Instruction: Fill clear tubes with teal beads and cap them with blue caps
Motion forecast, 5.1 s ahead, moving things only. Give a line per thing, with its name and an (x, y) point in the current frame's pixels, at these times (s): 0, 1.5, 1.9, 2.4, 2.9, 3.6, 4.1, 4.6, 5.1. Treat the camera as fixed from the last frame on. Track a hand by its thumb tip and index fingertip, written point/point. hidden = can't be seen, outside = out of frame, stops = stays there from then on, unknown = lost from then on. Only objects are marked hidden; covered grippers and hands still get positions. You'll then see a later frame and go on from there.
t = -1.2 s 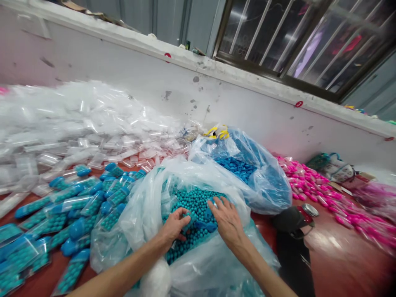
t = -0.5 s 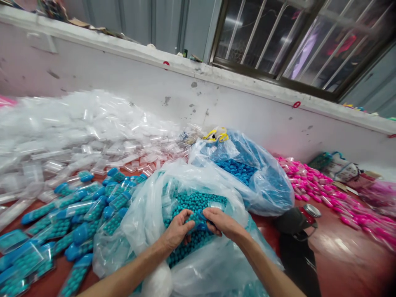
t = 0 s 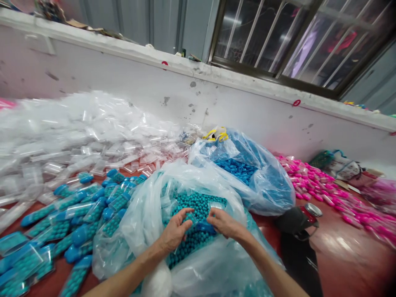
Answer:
clear tube of teal beads: (188, 224) (193, 233) (188, 236) hidden hidden hidden hidden hidden hidden
blue tube cap: (204, 225) (193, 217) (186, 219) hidden hidden hidden hidden hidden hidden
left hand: (195, 221)/(195, 213) (197, 221)/(196, 208) (192, 221)/(192, 218) (102, 222)/(102, 207) (192, 215)/(204, 204) (192, 221)/(194, 222) (190, 213)/(199, 193) (187, 230)/(188, 227) (201, 220)/(201, 221)
right hand: (205, 218)/(210, 220) (188, 247)/(192, 211) (179, 244)/(184, 213) (215, 210)/(206, 200) (201, 214)/(195, 204) (199, 230)/(191, 217) (201, 213)/(197, 210) (204, 230)/(202, 227) (207, 211)/(203, 214)

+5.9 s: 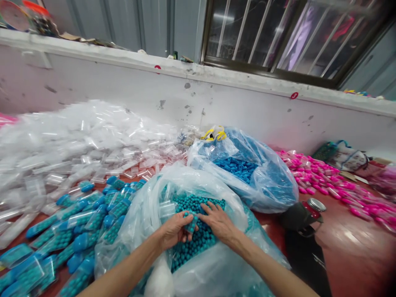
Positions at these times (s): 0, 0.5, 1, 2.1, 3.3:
clear tube of teal beads: (191, 224) (190, 223) (192, 224) (196, 231) hidden
left hand: (196, 215)/(192, 219) (196, 217)/(191, 215) (196, 214)/(194, 205) unknown
right hand: (206, 219)/(198, 217) (201, 216)/(196, 212) (200, 214)/(198, 224) (190, 242)/(194, 207) (215, 233)/(218, 226)

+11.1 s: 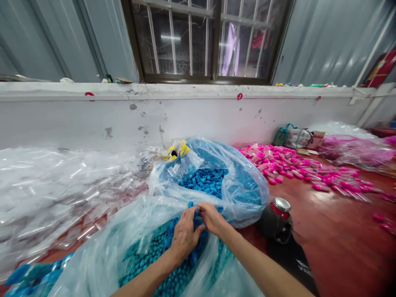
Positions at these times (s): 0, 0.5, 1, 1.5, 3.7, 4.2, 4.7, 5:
handful of blue caps: (196, 229) (190, 238) (188, 246) (188, 246) hidden hidden hidden hidden
handful of blue caps: hidden hidden hidden hidden hidden hidden (187, 236) (196, 243)
large plastic bag of teal beads: (164, 254) (165, 258) (167, 258) (168, 259) (172, 230) stops
left hand: (200, 225)/(200, 210) (195, 236)/(200, 227) (195, 225)/(198, 218) (195, 213)/(204, 207) unknown
right hand: (196, 205)/(198, 209) (190, 216)/(190, 211) (199, 216)/(193, 215) (209, 211)/(204, 213) unknown

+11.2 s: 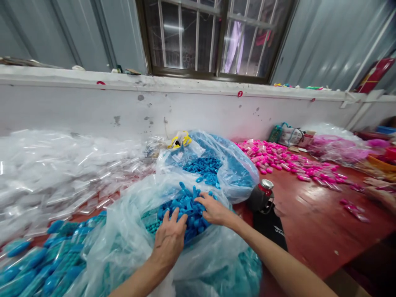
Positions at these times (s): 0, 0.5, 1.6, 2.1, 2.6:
handful of blue caps: (188, 210) (181, 214) stops
large plastic bag of teal beads: (172, 238) (161, 253) (163, 255) (160, 254) (160, 249)
left hand: (183, 226)/(188, 220) (164, 288)/(170, 290) (182, 283)/(187, 285) (176, 291)/(184, 288) (170, 291)/(183, 285)
right hand: (203, 212)/(193, 201) (193, 231)/(188, 230) (192, 231)/(191, 218) (186, 218)/(187, 217) (198, 208)/(195, 211)

